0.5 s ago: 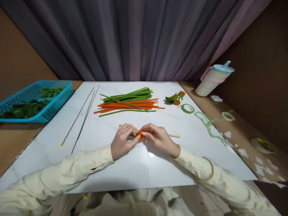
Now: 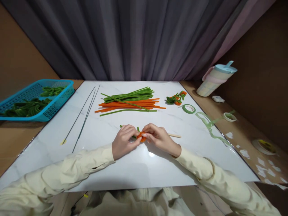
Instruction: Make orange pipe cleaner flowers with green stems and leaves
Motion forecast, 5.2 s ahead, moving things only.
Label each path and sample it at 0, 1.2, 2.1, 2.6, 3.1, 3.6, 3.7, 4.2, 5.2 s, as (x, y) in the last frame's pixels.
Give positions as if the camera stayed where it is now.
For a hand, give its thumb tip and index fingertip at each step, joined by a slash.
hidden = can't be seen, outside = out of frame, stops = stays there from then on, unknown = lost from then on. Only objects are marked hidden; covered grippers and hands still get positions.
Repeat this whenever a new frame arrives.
left hand: (141, 135)/(139, 138) (142, 138)/(141, 139) (141, 134)/(141, 132) (140, 134)/(141, 132) (140, 134)/(140, 135) (141, 136)/(142, 137) (141, 136)/(142, 137) (143, 136)/(145, 136) (143, 134)/(141, 135)
right hand: (143, 134)/(144, 134) (144, 135)/(143, 137) (145, 133)/(143, 130) (145, 133)/(141, 133) (146, 133)/(141, 133) (146, 135)/(145, 132) (147, 135)/(145, 130) (147, 135)/(147, 132) (148, 133)/(145, 126)

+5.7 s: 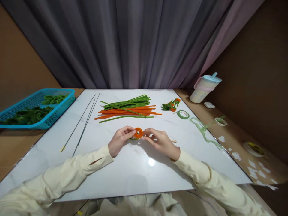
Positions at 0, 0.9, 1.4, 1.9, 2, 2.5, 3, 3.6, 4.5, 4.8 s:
orange pipe cleaner flower with long green stem: (138, 134) (141, 134) (141, 134) (139, 137) (139, 137) (139, 137) (139, 135) (141, 137) (141, 139) (139, 129)
left hand: (137, 130)/(136, 131) (135, 133)/(136, 132) (135, 134)/(137, 134) (133, 136)/(135, 138) (133, 136)/(135, 138) (132, 136)/(135, 137) (132, 135)/(137, 135) (134, 138)/(139, 137) (134, 138)/(138, 140) (132, 128)/(135, 130)
right hand: (144, 137)/(143, 136) (147, 136)/(146, 136) (147, 136)/(145, 136) (146, 138)/(143, 139) (145, 138)/(143, 139) (145, 137)/(143, 137) (146, 136)/(143, 138) (152, 135)/(145, 141) (149, 136)/(146, 142) (144, 130)/(145, 132)

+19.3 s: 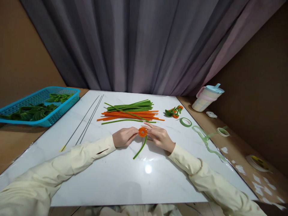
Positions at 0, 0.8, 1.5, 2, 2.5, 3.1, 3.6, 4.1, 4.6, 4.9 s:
orange pipe cleaner flower with long green stem: (143, 133) (143, 133) (143, 134) (143, 135) (143, 137) (143, 138) (141, 140) stops
left hand: (136, 135)/(141, 133) (137, 135)/(141, 133) (144, 132)/(143, 131) (143, 133)/(144, 130) (145, 132)/(145, 132) (147, 135)/(147, 134) (145, 132)/(146, 138) (145, 133)/(145, 141) (144, 140)/(142, 144) (144, 139)/(142, 142)
right hand: (149, 133)/(143, 134) (151, 135)/(145, 138) (150, 135)/(146, 132) (147, 138)/(147, 140) (144, 139)/(146, 136) (143, 140)/(149, 135) (146, 142)/(143, 141) (150, 132)/(146, 132) (144, 142)/(145, 140) (144, 140)/(144, 139)

